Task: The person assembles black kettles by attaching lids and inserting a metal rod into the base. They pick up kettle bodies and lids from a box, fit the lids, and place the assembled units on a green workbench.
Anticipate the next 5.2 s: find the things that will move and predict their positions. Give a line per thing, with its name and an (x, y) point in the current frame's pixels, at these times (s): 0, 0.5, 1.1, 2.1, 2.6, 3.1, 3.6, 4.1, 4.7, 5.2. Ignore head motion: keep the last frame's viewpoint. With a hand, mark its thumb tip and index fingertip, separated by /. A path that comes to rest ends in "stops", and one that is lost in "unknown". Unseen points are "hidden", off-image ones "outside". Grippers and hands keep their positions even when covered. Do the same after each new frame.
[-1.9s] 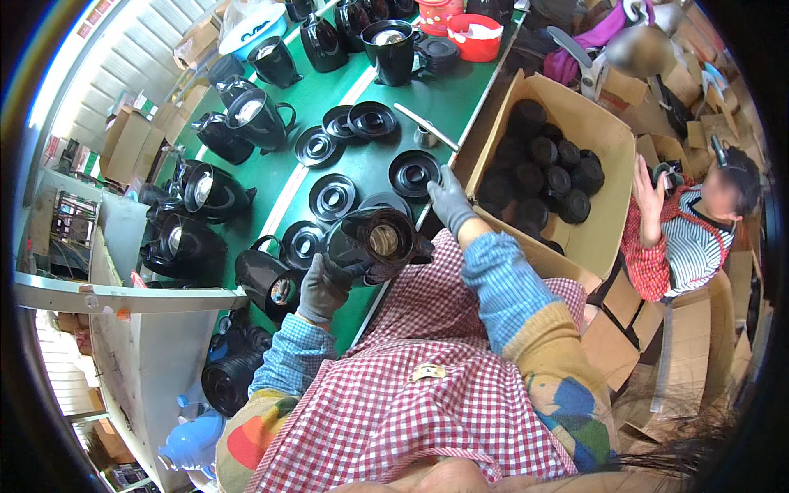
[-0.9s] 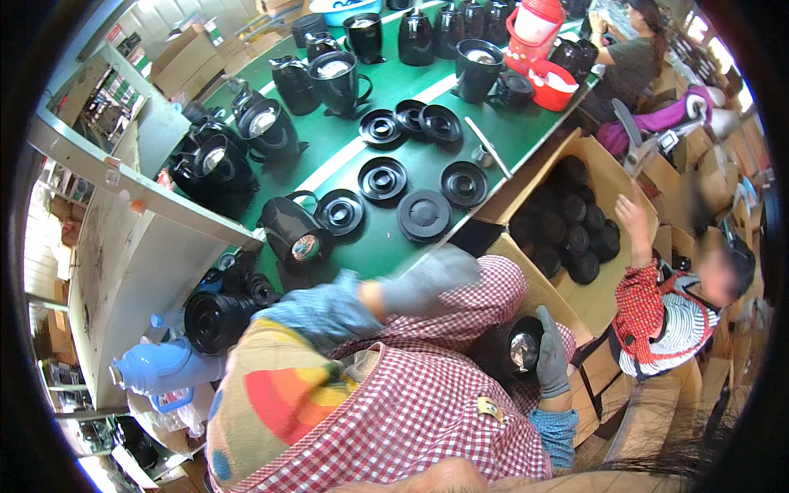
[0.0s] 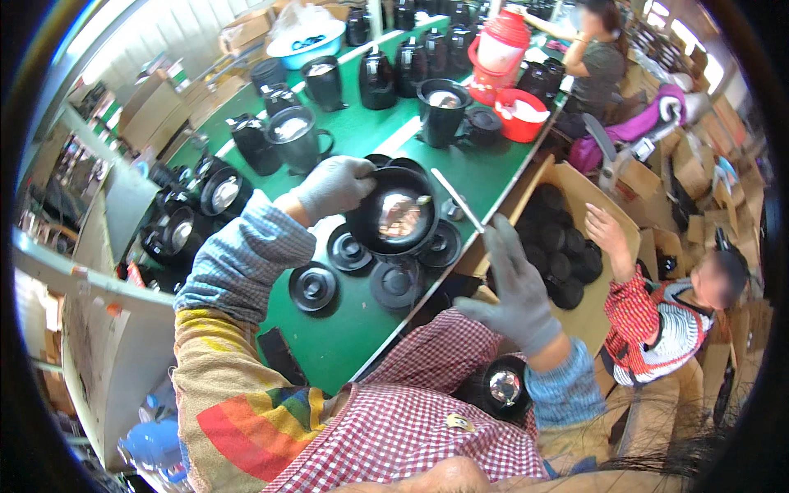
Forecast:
black kettle: (392, 212) (560, 235) (581, 312) (643, 308) stops
black kettle: (296, 139) (303, 134) (321, 119) (572, 245) (564, 314) stops
black kettle: (441, 111) (441, 111) (441, 111) (441, 111) (455, 113) (575, 233) (547, 274) (541, 270) (532, 279) (539, 280)
left hand: (370, 186)/(372, 179) (330, 139)/(321, 116) (299, 135)/(305, 113) (496, 153)/(512, 122) (437, 117)/(440, 101) (544, 249)/(555, 239) (527, 283)/(541, 272) (486, 290)/(498, 277) (362, 115)/(357, 106) (341, 81)/(334, 59)
right hand: (465, 302)/(490, 230) (561, 273)/(582, 244) (576, 326)/(587, 322) (595, 259)/(592, 246) (566, 326)/(569, 322) (574, 306)/(592, 304) (544, 287)/(551, 281) (535, 290)/(540, 285) (533, 295)/(537, 289) (559, 329)/(562, 321)

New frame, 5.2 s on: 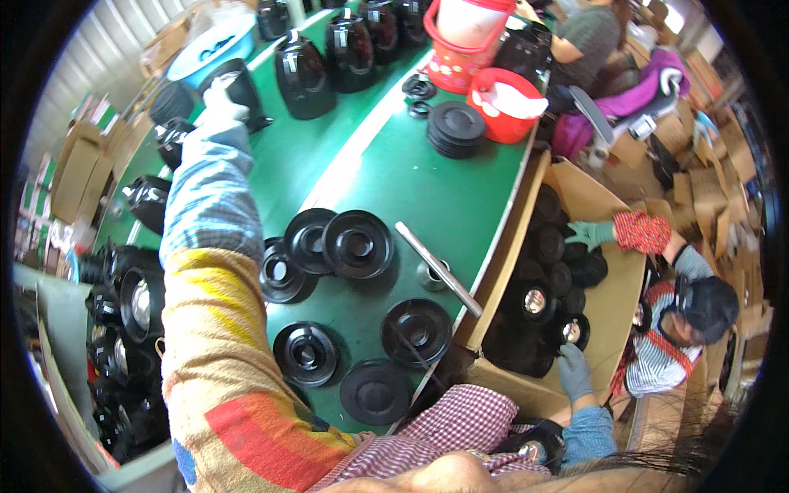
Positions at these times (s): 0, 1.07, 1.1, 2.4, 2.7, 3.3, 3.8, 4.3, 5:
black kettle: (533, 447) (533, 447) (533, 447) (533, 447) (516, 455) (496, 472) (504, 474) (510, 469) (504, 475)
black kettle: (237, 96) (584, 284) (590, 287) (553, 259) stops
round black lid: (288, 406) (288, 406) (288, 406) (288, 406) (288, 406) (288, 406) (281, 396) (294, 388) outside
left hand: (241, 101)/(228, 74) (545, 331)/(562, 322) (554, 333)/(571, 325) (506, 421)/(517, 409) (486, 473)/(502, 454) outside/(479, 488) (304, 359)/(291, 341) (276, 379)/(270, 359) (534, 469)/(537, 457)
right hand: (560, 360)/(562, 349) (617, 321)/(604, 292) (615, 317)/(604, 293) (567, 309)/(564, 294) (540, 447)/(545, 424) (496, 477)/(503, 454) (530, 469)/(540, 440) (587, 445)/(589, 428) (546, 477)/(537, 471)

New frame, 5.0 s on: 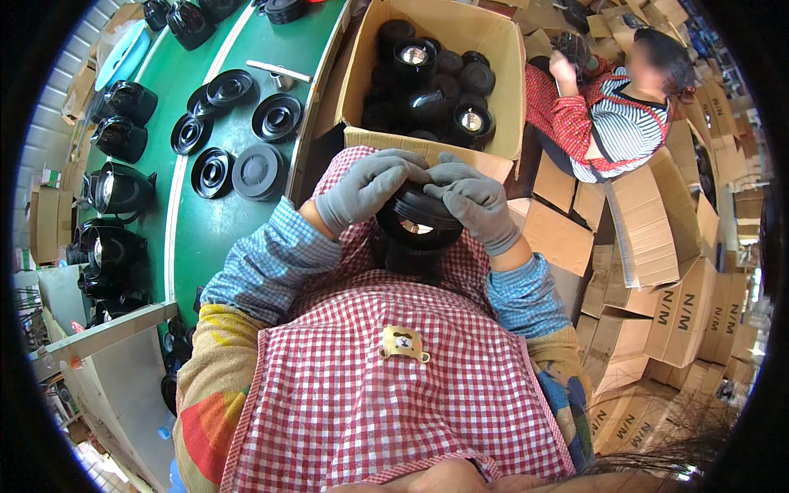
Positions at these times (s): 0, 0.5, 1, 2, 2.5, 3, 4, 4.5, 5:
black kettle: (417, 234) (411, 244) (421, 246) (414, 240) (407, 248) (393, 257) (400, 246) (414, 244) (415, 244)
round black lid: (423, 200) (416, 221) (427, 219) (420, 213) (413, 225) (403, 229) (409, 223) (417, 219) (417, 219)
left hand: (403, 172)/(423, 179) (401, 205)/(417, 204) (412, 216)/(420, 208) (412, 189)/(426, 172) (433, 202)/(452, 199) (442, 217)/(450, 208) (443, 180)/(450, 173) (427, 199)/(447, 180) (418, 202)/(440, 193)
right hand: (445, 196)/(433, 198) (431, 218)/(436, 224) (452, 208)/(433, 194) (433, 249)/(423, 170) (426, 265)/(392, 212) (409, 276)/(373, 228) (408, 272)/(379, 205) (436, 241)/(403, 196) (433, 239)/(403, 203)

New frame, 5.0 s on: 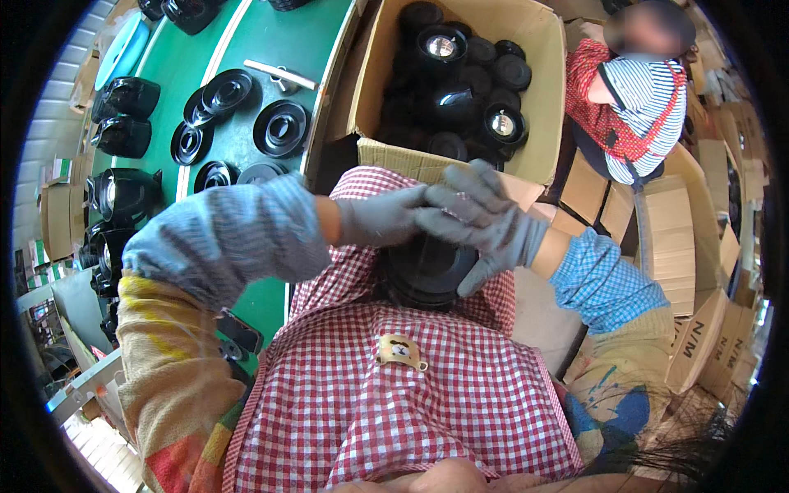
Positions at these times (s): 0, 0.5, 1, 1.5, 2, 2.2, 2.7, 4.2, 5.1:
black kettle: (427, 269) (422, 259) (418, 259) (436, 246) (408, 233) (424, 256) (425, 263) (414, 258) (430, 264)
round black lid: (429, 255) (426, 245) (427, 247) (452, 244) (424, 216) (430, 243) (435, 249) (429, 248) (436, 262)
left hand: (431, 233)/(456, 225) (426, 204)/(427, 178) (402, 272)/(434, 227) (384, 257)/(383, 173) (363, 274)/(375, 233) (393, 301)/(396, 261) (454, 225)/(469, 218) (412, 231)/(434, 202) (411, 186)/(415, 170)
right hand: (445, 274)/(414, 234) (453, 300)/(453, 217) (424, 285)/(437, 229) (457, 309)/(473, 231) (488, 281)/(484, 223) (449, 261)/(448, 208) (460, 280)/(439, 215) (508, 230)/(497, 187) (455, 259)/(480, 198)

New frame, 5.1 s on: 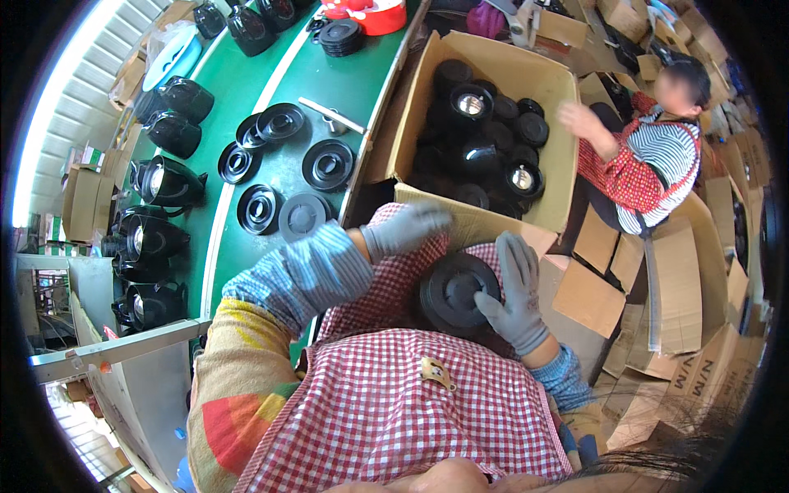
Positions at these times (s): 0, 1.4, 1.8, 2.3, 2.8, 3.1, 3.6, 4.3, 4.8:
black kettle: (452, 299) (444, 295) (444, 295) (444, 295) (444, 295) (444, 295) (444, 295) (444, 295) (434, 283)
round black lid: (461, 292) (456, 295) (455, 293) (439, 292) (445, 277) (447, 270) (453, 261) (470, 251) (442, 258)
metal T-handle wrench: (333, 117) (464, 268) (471, 274) (468, 263) (465, 249) (465, 253) (476, 240) (482, 242) (549, 225)
left hand: (443, 228)/(447, 215) (443, 257)/(456, 240) (457, 257)/(464, 248) (485, 239)/(474, 235) (495, 361)/(513, 347) (514, 347)/(510, 327) (487, 346)/(479, 329) (443, 276)/(436, 286) (389, 332)/(403, 329)
right hand: (478, 290)/(503, 240) (480, 300)/(482, 254) (488, 304)/(477, 263) (434, 321)/(415, 265) (518, 248)/(454, 211) (499, 225)/(432, 212) (480, 217)/(475, 243) (477, 264)/(494, 249) (556, 242)/(541, 243)

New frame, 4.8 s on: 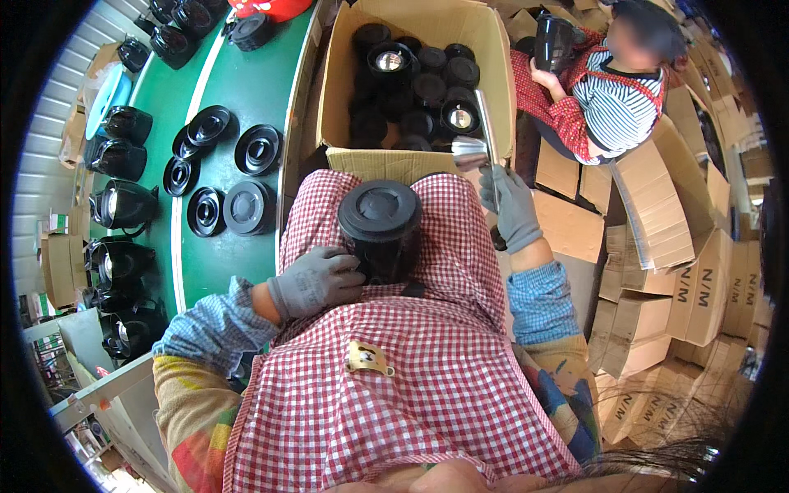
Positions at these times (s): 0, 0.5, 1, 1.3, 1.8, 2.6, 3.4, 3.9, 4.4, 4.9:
black kettle: (381, 237) (374, 223) (276, 144) (153, 87) (165, 68) stops
round black lid: (380, 208) (370, 185) hidden hidden hidden hidden hidden hidden hidden hidden
metal T-handle wrench: (485, 148) (506, 188) (397, 95) (277, 85) (258, 81) (258, 81) (258, 81) (265, 83) (329, 101) (400, 191)
black kettle: (127, 124) (127, 124) (127, 124) (127, 124) (127, 124) (152, 110) (397, 215) (409, 236) (405, 243) (405, 243)
left hand: (345, 296)/(359, 290) (343, 279)/(339, 270) (247, 203)/(244, 182) (147, 98)/(155, 100) (170, 67)/(173, 74) (135, 113)/(138, 111) (372, 271)/(378, 252) (237, 97)/(243, 68) (301, 114)/(294, 106) (373, 204)/(373, 194)
right hand: (498, 163)/(484, 170) (512, 206)/(500, 206) (414, 120)/(416, 115) (297, 91)/(301, 87) (284, 114)/(273, 95) (468, 178)/(462, 170) (399, 201)/(390, 176) (438, 202)/(429, 189) (385, 129)/(380, 71) (426, 190)/(412, 170)

